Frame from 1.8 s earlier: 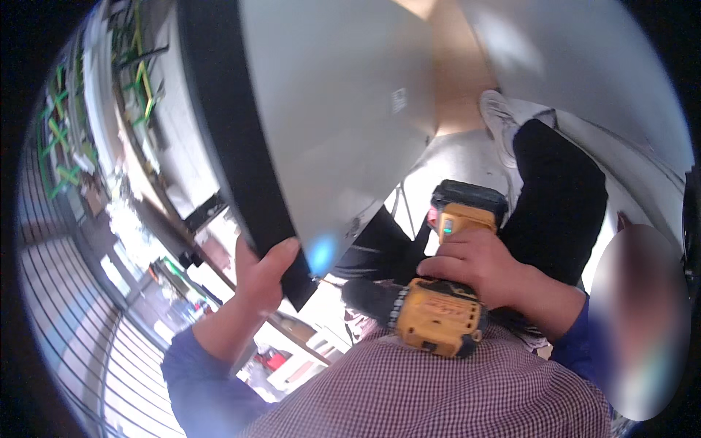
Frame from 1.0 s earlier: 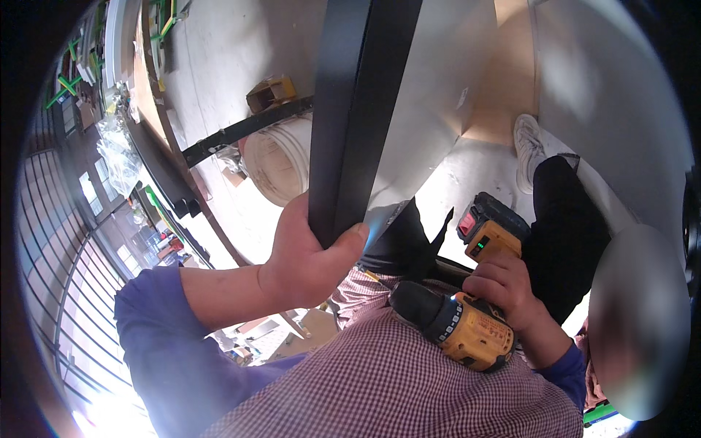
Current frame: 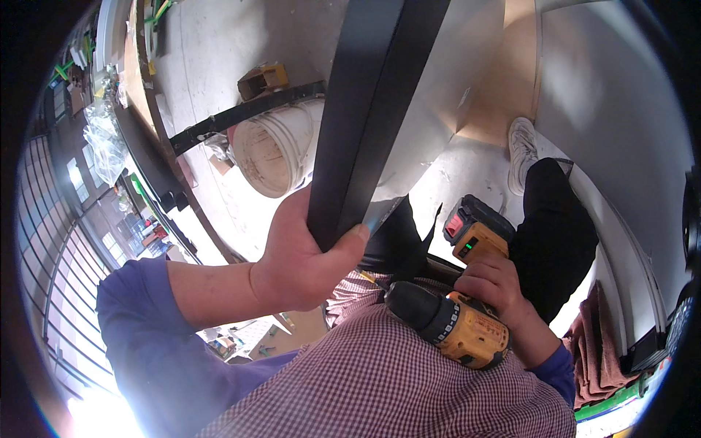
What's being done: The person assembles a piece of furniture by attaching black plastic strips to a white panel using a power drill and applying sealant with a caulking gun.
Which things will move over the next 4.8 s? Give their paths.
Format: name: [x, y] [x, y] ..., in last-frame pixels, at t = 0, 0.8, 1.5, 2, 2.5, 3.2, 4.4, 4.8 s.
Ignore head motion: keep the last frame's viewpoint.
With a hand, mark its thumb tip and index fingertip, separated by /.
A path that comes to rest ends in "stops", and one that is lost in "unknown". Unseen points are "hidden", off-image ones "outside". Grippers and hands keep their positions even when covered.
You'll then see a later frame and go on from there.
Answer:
yellow and black cordless drill: [467, 311] [466, 309] [462, 301] [465, 286] [469, 266] [472, 246] [495, 241] [530, 329]
white panel with black edge strip: [422, 115] [420, 116] [417, 122] [396, 255] [386, 290] [323, 330] [284, 272] [491, 306]
left hand: [363, 232]/[358, 211] [361, 235]/[356, 211] [361, 235]/[359, 211] [363, 212]/[355, 190] [377, 191]/[373, 167] [334, 242]/[329, 226] [314, 173]/[288, 148] [304, 115]/[270, 94]
right hand: [457, 301]/[457, 283] [456, 297]/[454, 281] [451, 287]/[449, 273] [464, 265]/[452, 254] [463, 262]/[457, 241] [456, 254]/[460, 237] [471, 255]/[478, 231] [493, 339]/[519, 319]

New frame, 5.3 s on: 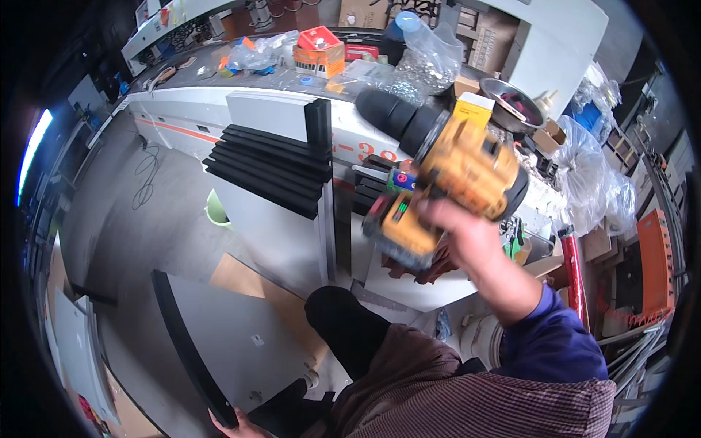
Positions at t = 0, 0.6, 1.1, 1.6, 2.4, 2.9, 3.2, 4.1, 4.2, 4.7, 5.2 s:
yellow and black cordless drill: [451, 175] [489, 146] [438, 248] [364, 316] [194, 394] [197, 402] [215, 408] [276, 396] [276, 396] [276, 398] [285, 397]
white panel with black edge strip: [241, 342] [243, 343] [234, 356] [237, 315] stops
small silver screw: hidden hidden hidden hidden hidden hidden [376, 88] [293, 274] stops
left hand: [232, 408]/[212, 407] [252, 412]/[232, 411] [275, 407]/[271, 415] [257, 416]/[246, 406] [244, 406]/[209, 347] [246, 424]/[215, 366] [253, 428]/[222, 363] [318, 424]/[296, 361] [318, 423]/[295, 360] [320, 422]/[297, 360] [325, 421]/[300, 361]
right hand: [424, 211]/[421, 172] [468, 162]/[472, 141] [424, 282]/[418, 240] [370, 343]/[350, 299] [391, 85]/[391, 83] [401, 95]/[401, 92] [379, 92]/[376, 89] [291, 268]/[299, 279] [289, 267]/[297, 278] [284, 267]/[297, 272] [286, 272]/[295, 266]

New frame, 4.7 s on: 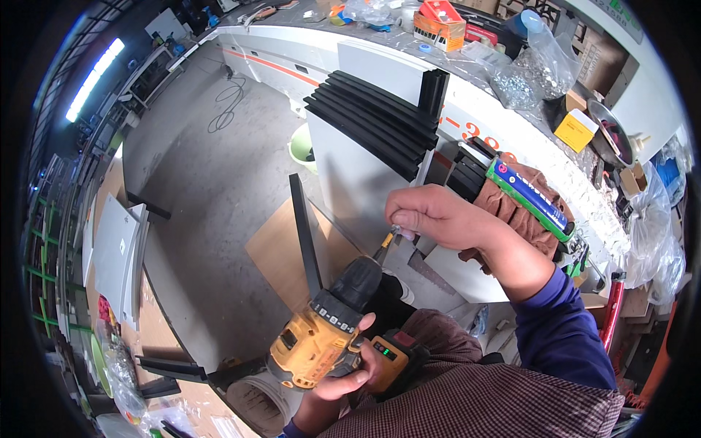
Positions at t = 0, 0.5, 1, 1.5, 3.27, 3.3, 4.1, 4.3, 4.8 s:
yellow and black cordless drill: [332, 342] [338, 343] [343, 338] [434, 280] [368, 258] [370, 259] [361, 256] [360, 272] [343, 281]
white panel with black edge strip: [312, 246] [312, 246] [312, 246] [312, 246] [273, 258] [272, 255] [268, 249] [272, 254] [273, 257]
small silver screw: [395, 229] [396, 231] [382, 210] [371, 183] [299, 236] [301, 237] [292, 245] [282, 268] [269, 275]
left hand: [364, 375]/[365, 311] [368, 375]/[366, 312] [380, 358]/[366, 309] [408, 327]/[389, 274] [265, 285]/[250, 269] [265, 283]/[251, 267] [265, 275]/[262, 254] [265, 276]/[260, 254] [252, 250]/[255, 250]
right hand: [393, 219]/[399, 227] [392, 224]/[399, 221] [415, 221]/[390, 226] [408, 319]/[406, 275] [367, 246]/[354, 253] [369, 246]/[356, 254] [346, 268]/[345, 259] [344, 286]/[339, 274] [340, 298]/[331, 283]

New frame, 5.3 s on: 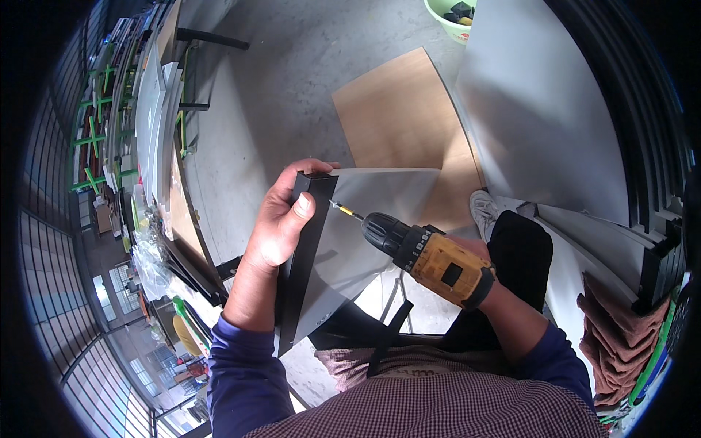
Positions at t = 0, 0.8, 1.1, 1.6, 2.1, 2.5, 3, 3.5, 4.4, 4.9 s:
yellow and black cordless drill: [441, 265] [486, 269] [490, 264] [481, 256] [478, 249] [483, 246] [489, 231] [497, 229] [494, 228] [487, 216]
white panel with black edge strip: [350, 239] [375, 191] [360, 147] [335, 141] [334, 141] [323, 135] [325, 109] [331, 103] [336, 103] [326, 101]
small silver screw: [333, 204] [362, 215] [361, 216] [344, 200] [338, 189] [339, 189] [340, 155] [347, 152] [349, 155] [338, 150]
left hand: [312, 199]/[329, 168] [314, 177]/[355, 172] [309, 176]/[354, 177] [295, 177]/[341, 177] [291, 174]/[338, 176] [283, 165]/[343, 168] [289, 140]/[373, 149] [299, 130]/[371, 133] [288, 136]/[366, 131] [290, 129]/[361, 130]
right hand: [424, 293]/[423, 252] [457, 277]/[454, 258] [460, 275]/[460, 259] [461, 270]/[463, 247] [460, 248]/[455, 229] [462, 257]/[452, 224] [481, 242]/[479, 212] [490, 237]/[487, 215] [482, 236]/[478, 214] [464, 202]/[459, 183]

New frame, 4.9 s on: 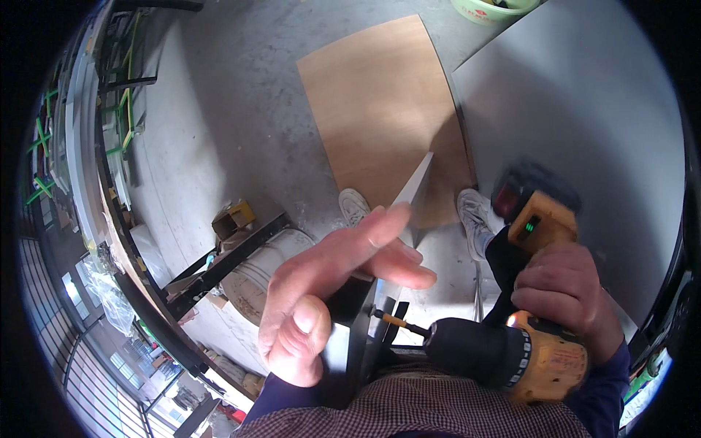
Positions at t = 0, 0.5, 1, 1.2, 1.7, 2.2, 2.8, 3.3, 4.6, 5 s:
yellow and black cordless drill: [537, 334] [485, 300] hidden hidden hidden hidden hidden hidden hidden hidden
white panel with black edge strip: [386, 274] [379, 301] [384, 263] [384, 253] [385, 256] [382, 263] [397, 254] [428, 188] [567, 121] [564, 123]
left hand: [274, 320]/[389, 202] [235, 302]/[310, 195] [247, 222]/[307, 158] [253, 206]/[304, 148] [261, 209]/[310, 142] [273, 184]/[324, 129] [243, 133]/[304, 111] unknown
right hand: [513, 309]/[518, 294] [486, 309]/[478, 283] unknown

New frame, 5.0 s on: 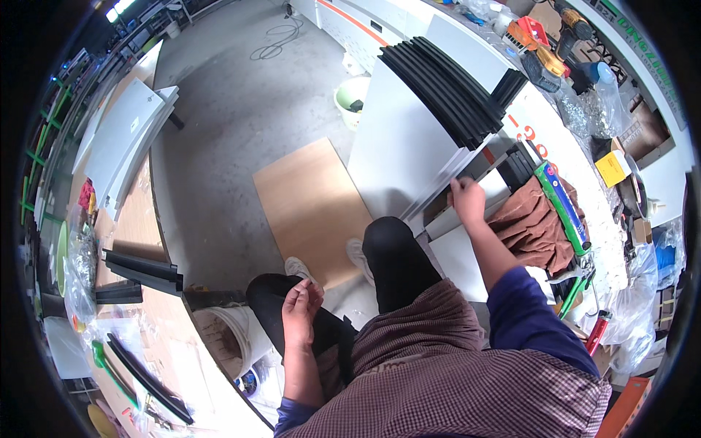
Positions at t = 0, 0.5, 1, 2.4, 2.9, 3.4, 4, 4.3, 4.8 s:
left hand: [301, 288]/[308, 281] [215, 301]/[210, 281] [230, 268]/[240, 258] [244, 265]/[254, 255] [252, 257]/[261, 251] [256, 254]/[266, 247] [252, 257]/[255, 250] [287, 260]/[280, 239] [272, 248]/[285, 229]
right hand: [450, 182]/[454, 193] [320, 253]/[326, 238] [273, 268]/[291, 268] [288, 279]/[306, 281] [299, 275]/[308, 274] [316, 276]/[320, 275] [319, 275]/[325, 272] [321, 256]/[319, 249] [209, 124]/[212, 131]

